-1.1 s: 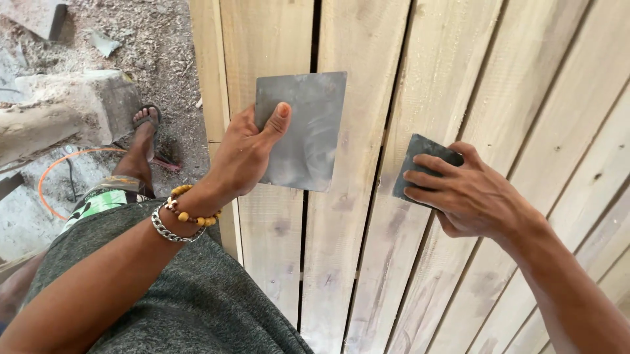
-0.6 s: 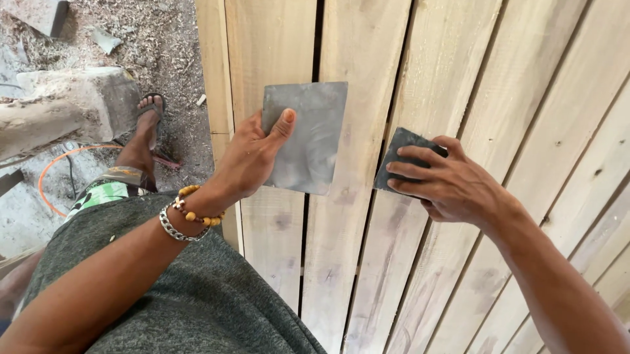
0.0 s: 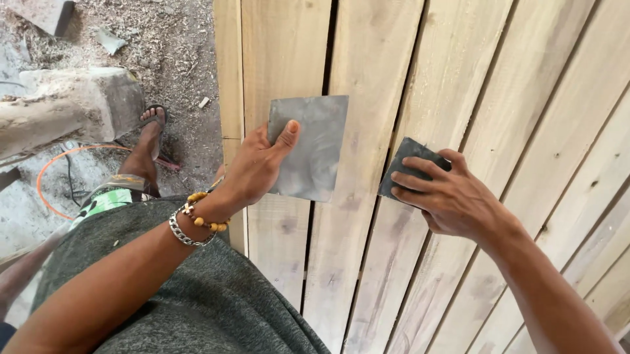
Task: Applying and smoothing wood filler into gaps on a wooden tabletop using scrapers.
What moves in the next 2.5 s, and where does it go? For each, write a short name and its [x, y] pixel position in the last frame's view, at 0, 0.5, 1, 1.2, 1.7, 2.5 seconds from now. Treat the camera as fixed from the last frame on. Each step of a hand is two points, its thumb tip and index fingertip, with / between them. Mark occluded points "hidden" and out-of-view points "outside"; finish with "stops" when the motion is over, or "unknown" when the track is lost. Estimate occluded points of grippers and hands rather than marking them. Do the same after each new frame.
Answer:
large gray metal scraper: [306, 148] [351, 171] [336, 127] [317, 134] [300, 120] [321, 216]
small dark metal scraper: [413, 172] [402, 213] [391, 233] [390, 208] [379, 211] [365, 283]
left hand: [293, 124]/[286, 149] [332, 137]/[351, 146] [315, 78]/[338, 100] [294, 80]/[320, 99] [275, 74]/[303, 87] [350, 185]/[336, 194]
right hand: [430, 216]/[397, 196] [403, 246]/[396, 211] [391, 233]/[400, 234] [390, 208]/[402, 208] [377, 215]/[385, 217] [360, 286]/[368, 291]

